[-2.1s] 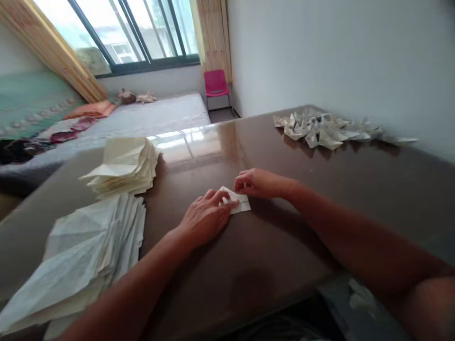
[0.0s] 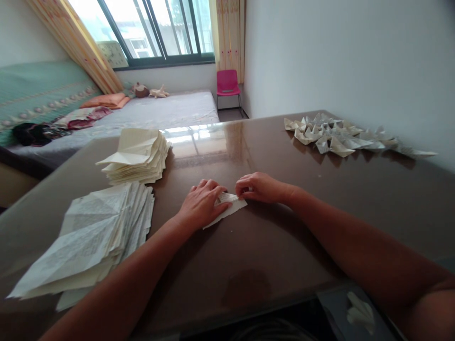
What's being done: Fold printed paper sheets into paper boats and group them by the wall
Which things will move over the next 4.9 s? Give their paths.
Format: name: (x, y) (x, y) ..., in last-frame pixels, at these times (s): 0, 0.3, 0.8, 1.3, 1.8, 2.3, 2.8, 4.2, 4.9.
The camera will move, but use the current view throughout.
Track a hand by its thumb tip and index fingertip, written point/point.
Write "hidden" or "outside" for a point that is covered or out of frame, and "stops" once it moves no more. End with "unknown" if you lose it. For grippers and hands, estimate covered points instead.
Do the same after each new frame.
folded printed paper sheet: (228, 207) (228, 206) (228, 205) (228, 197) (227, 199) (224, 203) (222, 204) (226, 191) (233, 191)
left hand: (231, 204)/(228, 193) (231, 205)/(222, 197) (230, 204)/(222, 193) (230, 198)/(228, 183) (224, 194)/(226, 185) (230, 192)/(227, 191) (225, 189)/(224, 183) (210, 175)/(215, 174) (221, 193)/(222, 189)
right hand: (244, 196)/(242, 200) (241, 198)/(241, 197) (241, 194)/(241, 196) (240, 195)/(240, 193) (238, 194)/(238, 193) (234, 189)/(232, 185) (232, 191)/(229, 188) (245, 192)/(244, 193) (248, 191)/(248, 193)

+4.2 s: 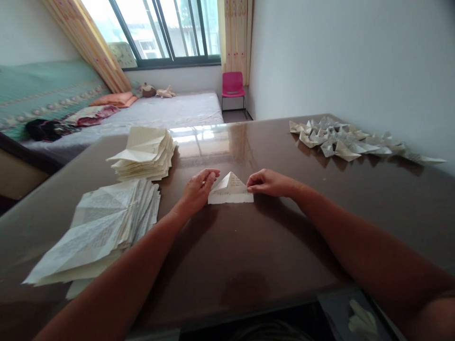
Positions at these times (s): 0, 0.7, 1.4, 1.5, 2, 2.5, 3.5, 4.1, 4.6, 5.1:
folded printed paper sheet: (231, 190) (238, 191) (244, 204) (244, 204) (245, 205) (247, 207) (246, 205) (247, 203) (249, 203) (252, 207)
left hand: (215, 174)/(221, 173) (226, 193)/(226, 188) (227, 198)/(230, 198) (225, 200)/(229, 204) (230, 194)/(230, 195) (231, 200)/(231, 193) (235, 185)/(232, 193) (232, 187)/(234, 186) (232, 190)/(234, 190) (237, 196)/(235, 199)
right hand: (249, 192)/(248, 193) (252, 191)/(252, 193) (243, 191)/(241, 194) (242, 192)/(241, 193) (243, 189)/(240, 193) (239, 207)/(237, 193) (240, 197)/(242, 197) (240, 194)/(242, 194) (240, 193)/(242, 192) (237, 193)/(238, 195)

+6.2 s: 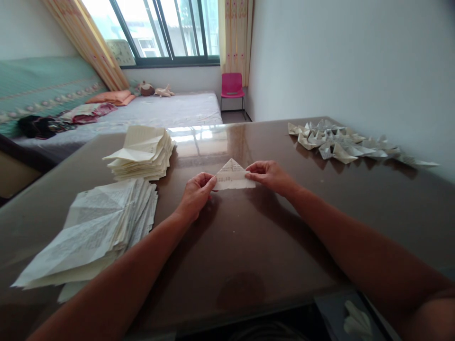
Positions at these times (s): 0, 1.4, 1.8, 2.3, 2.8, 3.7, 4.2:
folded printed paper sheet: (233, 177) (233, 190) (234, 191) (239, 192) (235, 193) (240, 196) (239, 196)
left hand: (220, 178)/(217, 184) (225, 186)/(222, 188) (222, 180)/(219, 182) (231, 194)/(237, 190) (218, 195)/(231, 199) (235, 203)/(246, 195) (236, 200)/(240, 192)
right hand: (245, 176)/(245, 174) (245, 184)/(245, 186) (247, 183)/(247, 185) (235, 196)/(237, 192) (252, 180)/(248, 179) (243, 189)/(244, 190) (249, 192)/(240, 194)

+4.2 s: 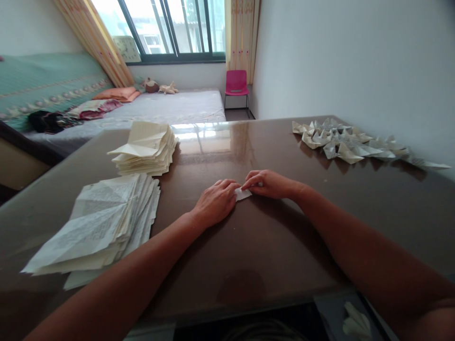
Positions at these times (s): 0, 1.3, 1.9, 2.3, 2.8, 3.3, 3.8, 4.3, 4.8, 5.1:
folded printed paper sheet: (240, 193) (227, 194) (227, 193) (228, 193) (231, 190) (232, 190) (231, 190) (227, 191) (232, 190) (233, 190)
left hand: (237, 197)/(241, 189) (211, 208)/(211, 204) (215, 198)/(206, 207) (215, 198)/(207, 205) (225, 204)/(237, 197) (228, 203)/(243, 193) (224, 208)/(232, 197) (221, 207)/(227, 199) (225, 206)/(226, 203) (224, 201)/(228, 198)
right hand: (250, 190)/(241, 192) (250, 194)/(244, 195) (245, 187)/(246, 190) (243, 188)/(249, 190) (243, 188)/(249, 190) (251, 180)/(245, 181) (255, 200)/(244, 190) (241, 203)/(234, 198) (248, 198)/(246, 196) (248, 195)/(249, 197)

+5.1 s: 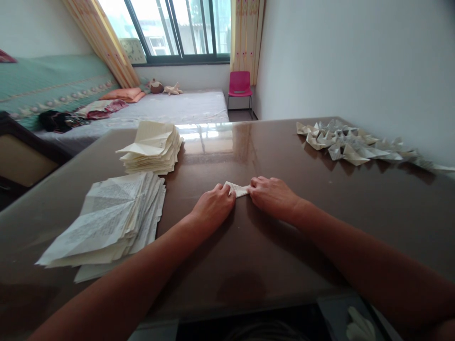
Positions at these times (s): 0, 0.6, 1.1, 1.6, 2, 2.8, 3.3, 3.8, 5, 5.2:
folded printed paper sheet: (237, 189) (236, 188) (238, 187) (237, 186) (237, 184) (231, 203) (226, 198) (224, 203) (233, 191) (239, 186)
left hand: (229, 200)/(232, 197) (232, 198)/(231, 198) (237, 194)/(231, 194) (236, 194)/(230, 194) (236, 191)/(231, 191) (235, 192)/(231, 190) (236, 185)/(233, 187) (237, 188)/(238, 190) (230, 175)/(230, 171) (229, 183)/(227, 172)
right hand: (252, 194)/(253, 197) (248, 189)/(249, 192) (249, 186)/(247, 187) (245, 187)/(245, 189) (244, 187)/(245, 183) (243, 190)/(243, 187) (242, 188)/(242, 192) (241, 190)/(245, 191) (251, 189)/(251, 190) (256, 190)/(257, 191)

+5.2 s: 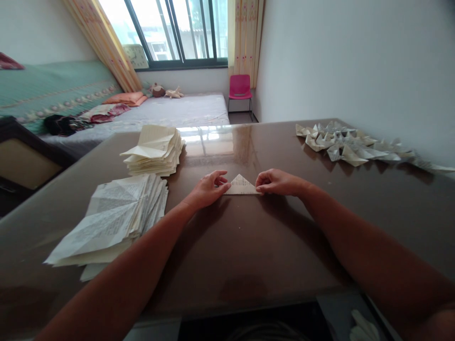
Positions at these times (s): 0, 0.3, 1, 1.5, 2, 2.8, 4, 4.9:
folded printed paper sheet: (240, 187) (243, 189) (250, 191) (251, 190) (251, 192) (256, 199) (244, 187) (242, 178)
left hand: (231, 184)/(228, 173) (231, 192)/(233, 177) (235, 187)/(235, 187) (235, 188)/(237, 186) (234, 188)/(235, 191) (237, 190)/(236, 194) (236, 185)/(233, 181) (238, 181)/(234, 175)
right hand: (257, 191)/(258, 192) (256, 182)/(261, 188) (247, 181)/(249, 185) (248, 180)/(250, 183) (245, 183)/(241, 178) (244, 188)/(243, 190) (242, 193)/(241, 185) (248, 181)/(241, 179)

